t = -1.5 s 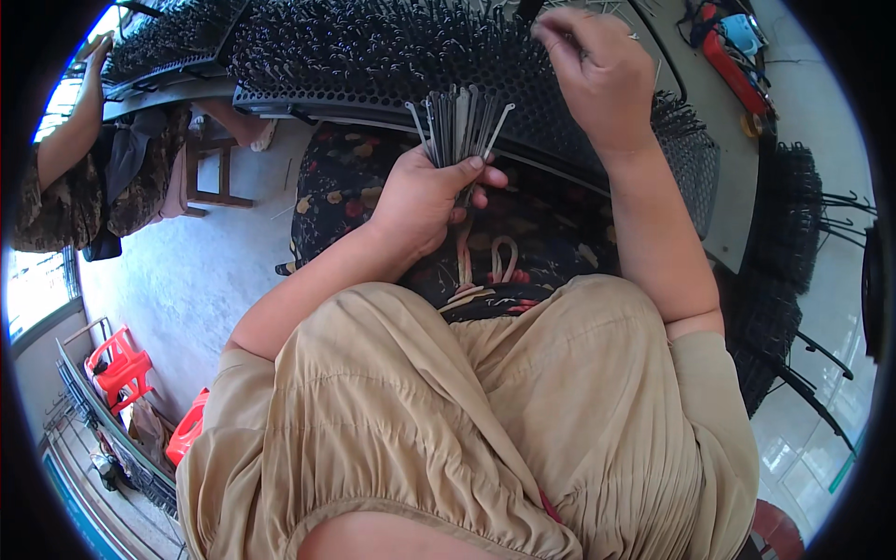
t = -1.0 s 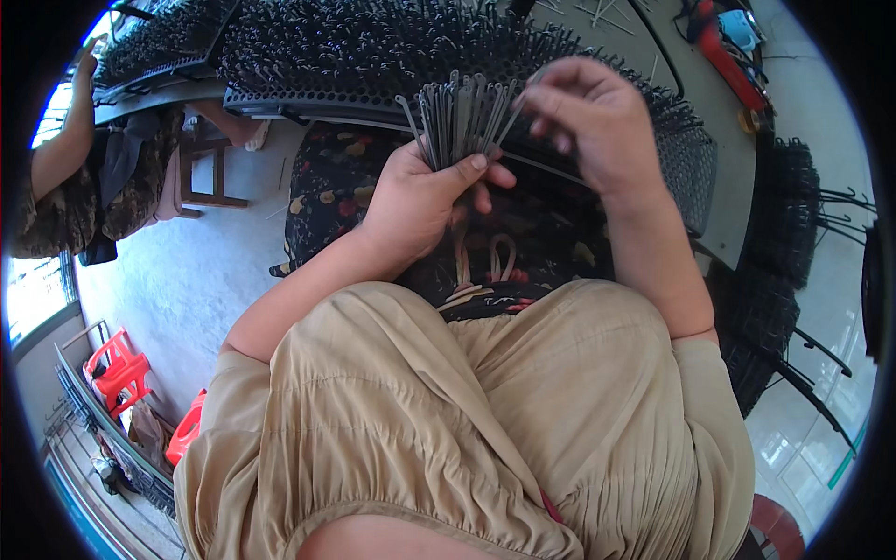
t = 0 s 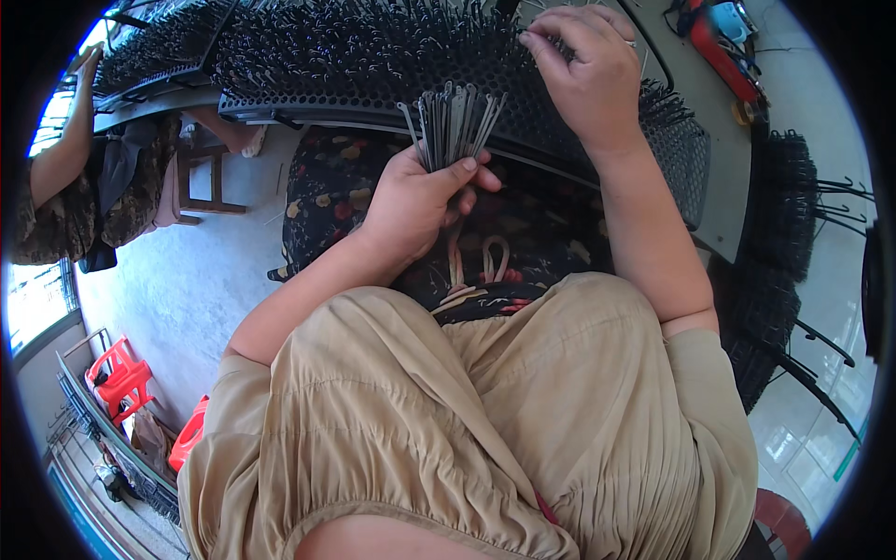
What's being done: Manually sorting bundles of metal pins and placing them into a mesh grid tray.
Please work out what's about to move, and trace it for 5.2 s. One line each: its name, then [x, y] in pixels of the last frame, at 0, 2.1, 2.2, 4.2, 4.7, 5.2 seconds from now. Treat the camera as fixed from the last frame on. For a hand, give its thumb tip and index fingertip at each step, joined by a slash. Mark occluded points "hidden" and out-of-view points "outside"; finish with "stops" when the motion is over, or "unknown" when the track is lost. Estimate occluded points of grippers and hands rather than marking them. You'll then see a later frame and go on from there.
bundle of metal pins: [451, 127] [431, 129] [432, 129] [439, 124] [452, 126] [451, 131]
few thin metal pins: hidden hidden hidden hidden [586, 28] [557, 43]
left hand: [471, 159]/[482, 157] [458, 158]/[464, 160] [459, 158]/[465, 160] [471, 152]/[475, 151] [479, 158]/[484, 156] [478, 161]/[482, 159]
right hand: [530, 24]/[548, 18] [542, 31]/[540, 19] [544, 31]/[541, 19] [530, 75]/[532, 50] [592, 27]/[611, 27] [570, 33]/[578, 28]

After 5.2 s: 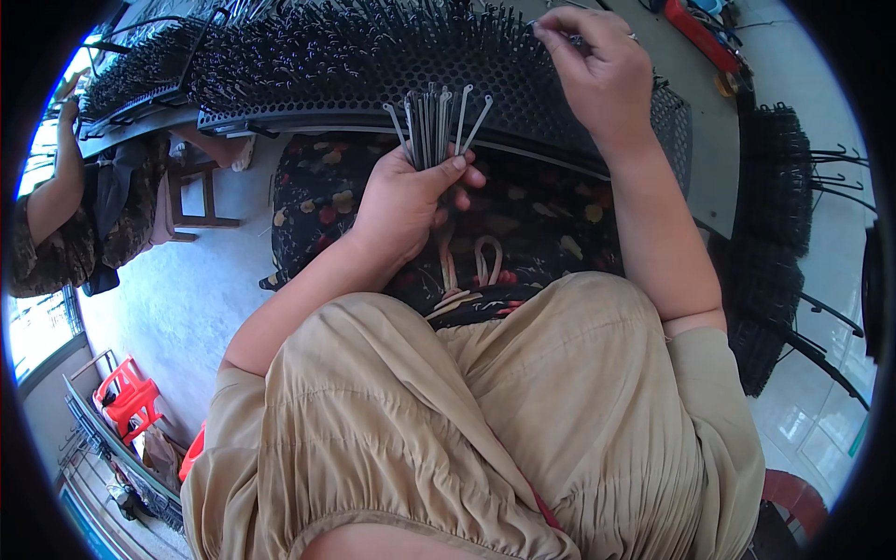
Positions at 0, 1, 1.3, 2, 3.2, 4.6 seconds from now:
bundle of metal pins: [433, 129] [446, 134] [447, 132] [452, 136] [438, 128] [433, 128]
thin metal pin: hidden [488, 128] [495, 127] [591, 22] hidden hidden
few thin metal pins: hidden hidden hidden hidden [491, 121] [601, 57]
left hand: [462, 158]/[467, 156] [474, 165]/[479, 168] [478, 166]/[492, 166] [478, 167]/[487, 160] [472, 155]/[479, 157] [465, 154]/[465, 156]
right hand: [548, 17]/[556, 11] [555, 33]/[557, 19] [523, 86]/[514, 56] [598, 20]/[610, 17] [521, 92]/[525, 56] [632, 51]/[643, 43]

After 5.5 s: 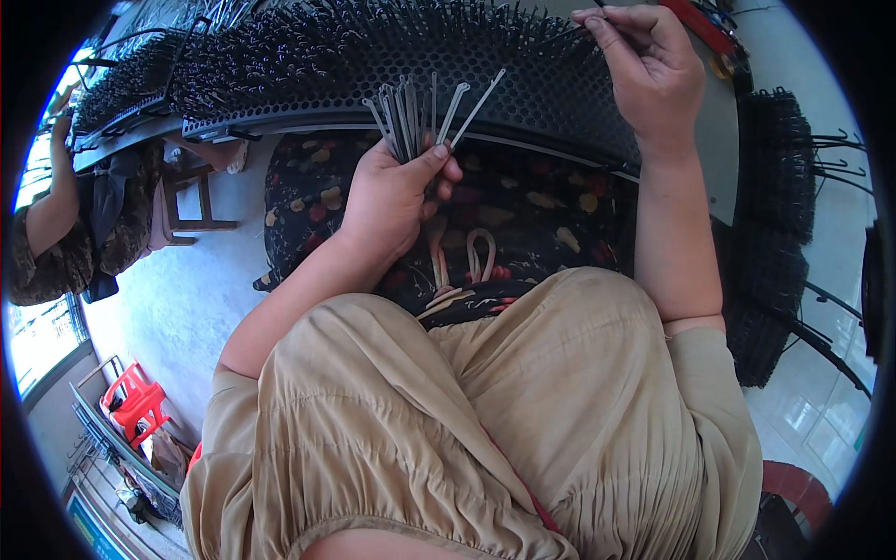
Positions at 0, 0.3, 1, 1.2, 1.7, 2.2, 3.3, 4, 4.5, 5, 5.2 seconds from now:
bundle of metal pins: [409, 119] [408, 119] [402, 118] [401, 117] [419, 114] [437, 120] [445, 122] [428, 124] [433, 121] [456, 124] [453, 122]
few thin metal pins: [571, 32] [559, 20] [546, 17] [547, 17] hidden hidden hidden hidden hidden hidden hidden
thin metal pin: [479, 106] [479, 106] [474, 104] [472, 103] [501, 100] [579, 21] hidden hidden hidden hidden hidden
few thin metal pins: hidden hidden hidden hidden hidden [484, 115] [553, 78] [569, 18] [569, 34] hidden hidden
few thin metal pins: hidden hidden hidden hidden hidden hidden hidden hidden hidden [501, 124] [525, 119]
right hand: [596, 15]/[608, 18] [574, 8]/[588, 8] [566, 18]/[566, 13] [568, 18]/[568, 6] [527, 77]/[521, 57] [586, 20]/[604, 3] [607, 53]/[603, 39] [582, 25]/[581, 10] [585, 37]/[583, 24] [515, 111]/[511, 85] [534, 95]/[533, 72]

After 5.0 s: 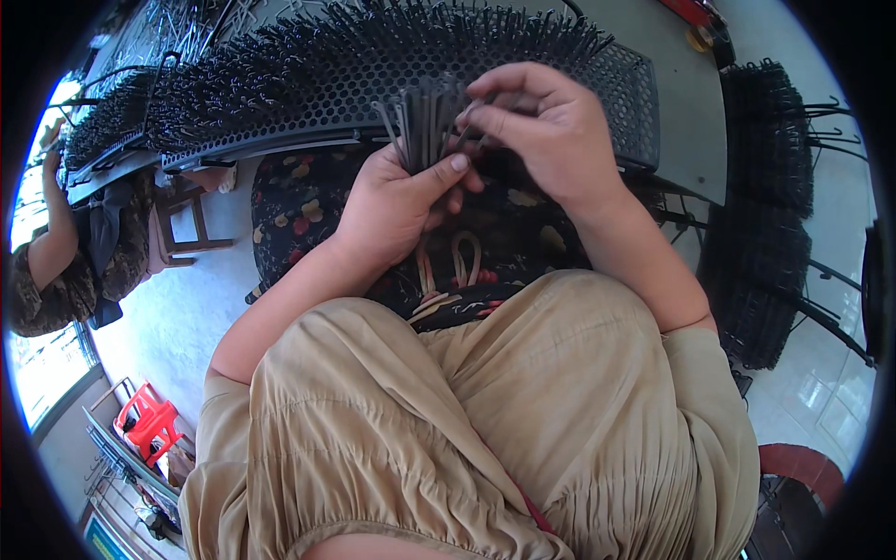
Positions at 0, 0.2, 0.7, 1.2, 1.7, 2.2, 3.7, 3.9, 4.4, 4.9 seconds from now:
few thin metal pins: [468, 127] [492, 119] [591, 45] [587, 50] [565, 45] [563, 8] hidden hidden hidden hidden
few thin metal pins: hidden hidden hidden hidden hidden hidden hidden [462, 121] [494, 126] [616, 59]
left hand: [458, 158]/[467, 150] [459, 157]/[465, 152] [453, 164]/[453, 165] [453, 167]/[453, 168] [454, 167]/[452, 168] [455, 166]/[459, 161] [443, 155]/[453, 157] [448, 154]/[456, 154] [460, 153]/[469, 147] [445, 154]/[464, 151]
right hand: [480, 113]/[474, 85] [498, 93]/[496, 69] [629, 36]/[631, 21] [625, 43]/[621, 26] [604, 37]/[596, 16] [582, 33]/[569, 3] [527, 40]/outside [531, 58]/[528, 34] [508, 101]/[505, 86] [649, 48]/[645, 36]

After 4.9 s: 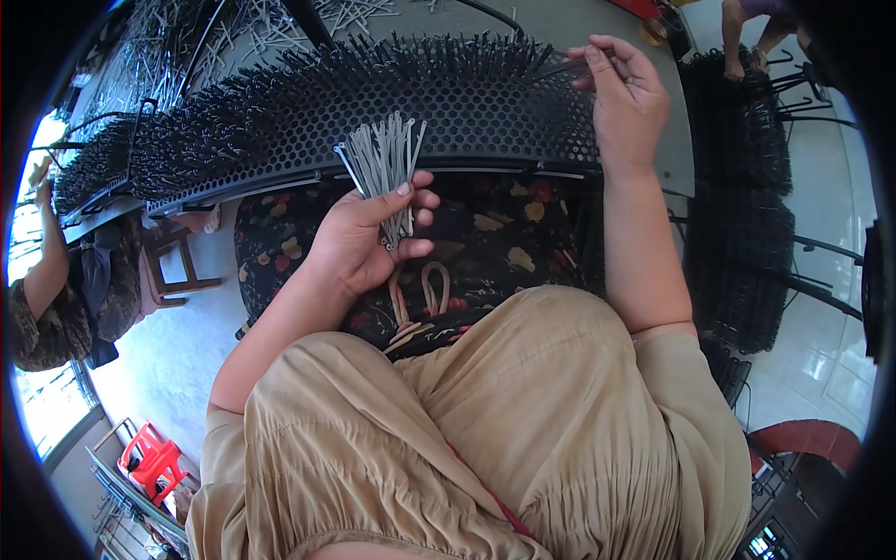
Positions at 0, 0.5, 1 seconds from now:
few thin metal pins: [563, 67] [535, 41] [515, 28]
right hand: [594, 50]/[589, 38] [528, 50]/[527, 19] [524, 52]/[520, 21]

